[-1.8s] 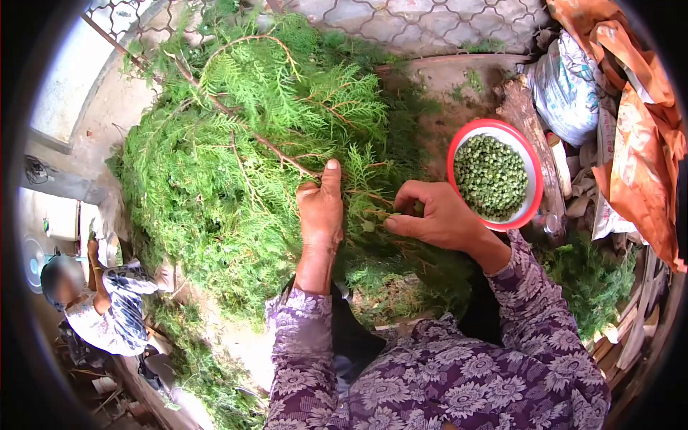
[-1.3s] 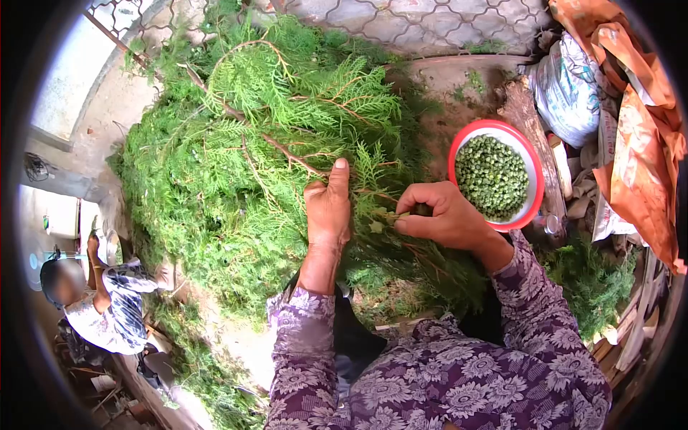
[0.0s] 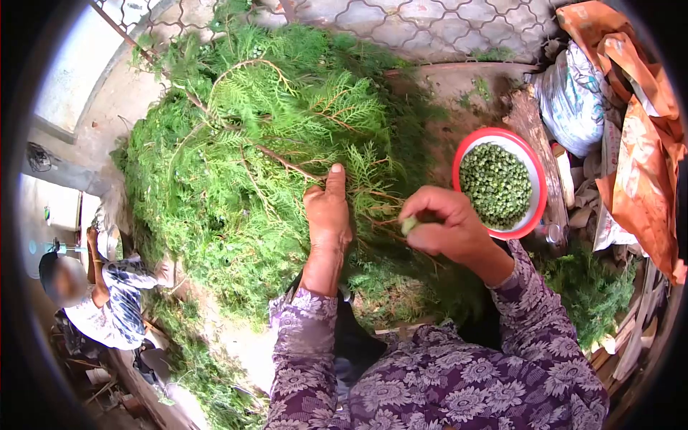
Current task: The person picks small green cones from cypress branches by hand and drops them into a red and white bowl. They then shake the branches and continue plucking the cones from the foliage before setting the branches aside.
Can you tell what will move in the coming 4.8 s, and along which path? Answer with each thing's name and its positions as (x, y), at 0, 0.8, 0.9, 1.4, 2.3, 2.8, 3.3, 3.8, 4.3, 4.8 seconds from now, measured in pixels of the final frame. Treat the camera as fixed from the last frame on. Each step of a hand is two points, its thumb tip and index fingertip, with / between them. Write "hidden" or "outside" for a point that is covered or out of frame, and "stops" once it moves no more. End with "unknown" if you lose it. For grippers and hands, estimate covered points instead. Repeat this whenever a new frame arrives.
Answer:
handful of small green cones: (410, 225) hidden hidden hidden hidden (399, 259) hidden hidden hidden (399, 218)
left hand: (330, 164)/(329, 181) (333, 161)/(331, 180) (323, 161)/(325, 183) (307, 162)/(330, 164) (302, 154)/(325, 160) (301, 154)/(327, 156) (314, 156)/(339, 160) (325, 159)/(343, 167) (336, 161)/(348, 174) (326, 160)/(343, 163)
right hand: (412, 231)/(409, 218) (419, 208)/(418, 212) (412, 241)/(413, 239) (401, 243)/(403, 242) (388, 229)/(386, 212) (397, 267)/(394, 256) (387, 230)/(385, 213) (384, 234)/(384, 215) (383, 240)/(386, 218) (387, 229)/(389, 212)

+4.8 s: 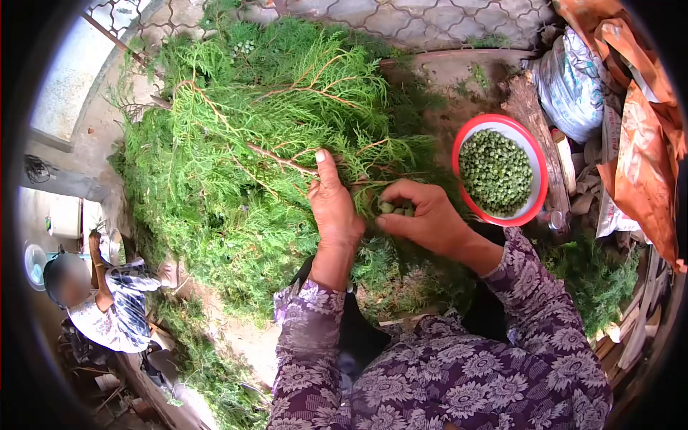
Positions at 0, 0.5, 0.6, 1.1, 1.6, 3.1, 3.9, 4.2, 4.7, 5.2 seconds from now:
large cypress branch: (305, 159) (295, 157) (296, 153) (348, 130) (423, 179) (390, 164) (467, 146) (561, 152) (652, 299) (590, 304)
handful of small green cones: (396, 209) (457, 167) (504, 122) hidden hidden hidden hidden hidden hidden hidden
left hand: (319, 152)/(337, 154) (274, 149)/(295, 147) (279, 146)/(297, 144) (317, 155)/(329, 151) (394, 209)/(403, 203) (349, 165)/(360, 165) (432, 213)/(426, 183) (438, 207)/(436, 172) (430, 190)/(428, 176) (425, 189)/(423, 179)
right hand: (384, 221)/(386, 203) (456, 178)/(444, 157) (503, 134)/(497, 113) (509, 130)/(505, 125) (435, 185)/(416, 155) (468, 132)/(446, 132) (460, 166)/(452, 157) (562, 168)/(548, 169) (654, 320)/(651, 322) (588, 322)/(607, 314)

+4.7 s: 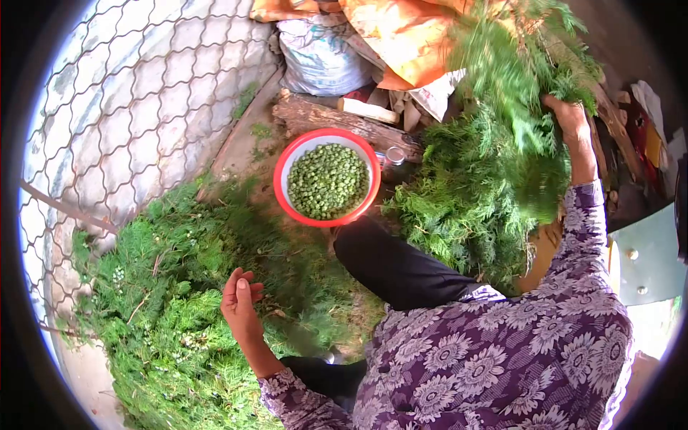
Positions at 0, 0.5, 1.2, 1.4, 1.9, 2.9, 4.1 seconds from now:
large cypress branch: (521, 91) (491, 162) (471, 146) stops
small cypress sprig: hidden hidden hidden hidden hidden (351, 311) (270, 329)
left hand: (240, 280)/(240, 269) (241, 281)/(243, 272) (203, 295)/(215, 285) (181, 312)/(197, 297) (185, 337)/(199, 320) (186, 347)/(200, 329) (212, 340)/(205, 332)
right hand: (545, 97)/(548, 100) (508, 171)/(515, 146) (443, 161)/(441, 142) (368, 170)/(356, 151) (295, 275)/(287, 272) (369, 288)/(370, 287) (261, 325)/(264, 322)

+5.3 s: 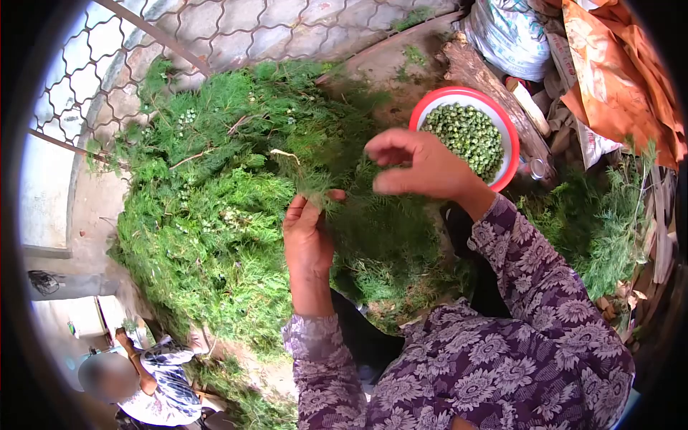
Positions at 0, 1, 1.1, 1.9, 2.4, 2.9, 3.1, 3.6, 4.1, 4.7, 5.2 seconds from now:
small cypress sprig: (344, 204) (362, 204) (361, 205) (357, 205) (351, 214) (358, 215) (355, 217) (356, 210) (352, 211) (353, 212) (347, 211)
left hand: (317, 195)/(323, 187) (353, 202)/(351, 189) (349, 199)/(345, 188) (346, 201)/(343, 190) (339, 204)/(337, 194) (344, 204)/(340, 197) (344, 201)/(339, 198) (345, 206)/(333, 202) (344, 210)/(337, 202) (344, 212)/(336, 203) (331, 210)/(325, 206)
right hand: (379, 178)/(374, 148) (385, 188)/(377, 184) (385, 177)/(378, 170) (373, 196)/(368, 185) (362, 217)/(359, 208) (366, 210)/(364, 202) (361, 216)/(358, 206) (364, 215)/(370, 202) (356, 210)/(358, 206) (357, 208)/(344, 200) (370, 190)/(377, 183)

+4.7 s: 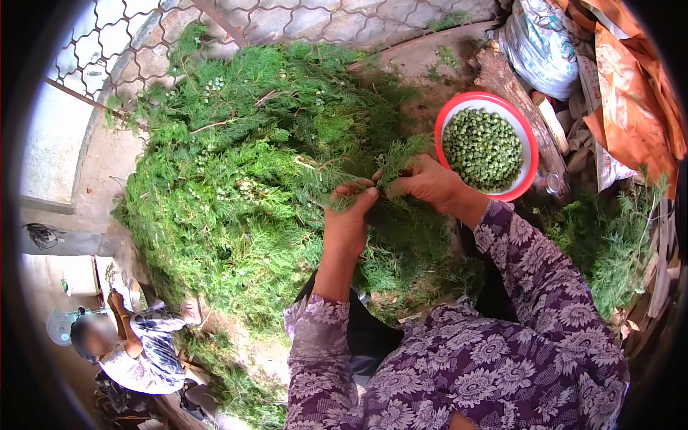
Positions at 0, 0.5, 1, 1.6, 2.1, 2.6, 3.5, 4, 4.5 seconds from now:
small cypress sprig: (382, 193) (375, 192) (343, 175) (414, 184) (627, 219) hidden hidden hidden hidden
forked cypress branch: hidden hidden hidden hidden hidden (393, 264) (391, 262) (389, 256) (372, 184)
left hand: (375, 191)/(367, 181) (362, 188)/(357, 183) (325, 183)/(330, 178) (384, 187)/(383, 181) (320, 183)/(327, 179) (310, 188)/(319, 184) (311, 195)/(320, 190) (316, 198)/(325, 194) (361, 207)/(354, 194)
right hand: (389, 189)/(377, 179) (403, 173)/(409, 168) (490, 114)/(491, 95) (424, 194)/(420, 183) (637, 217)/(628, 211) (398, 238)/(396, 226) (394, 254)/(398, 257) (376, 221)/(377, 230) (387, 151)/(377, 166)

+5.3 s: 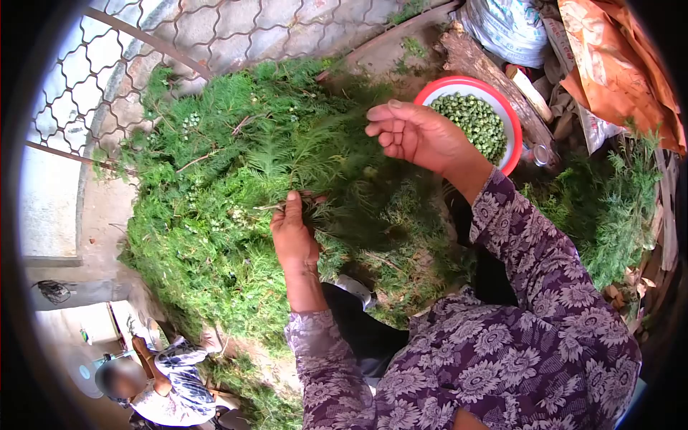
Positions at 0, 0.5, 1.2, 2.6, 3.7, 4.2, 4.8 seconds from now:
forked cypress branch: (339, 177) (346, 184) (345, 191) (355, 135) (354, 152) (360, 159) (324, 167)
left hand: (291, 191)/(303, 194) (278, 185)/(288, 188) (266, 193)/(282, 197) (284, 199)/(293, 195) (358, 204)/(333, 179) (355, 193)/(358, 187) (306, 190)/(317, 186)
right hand: (391, 107)/(378, 115) (369, 182)/(363, 163) (396, 158)/(398, 168) (376, 122)/(382, 126) (363, 146)/(366, 145) (360, 137)/(362, 141) (362, 211)/(361, 197)

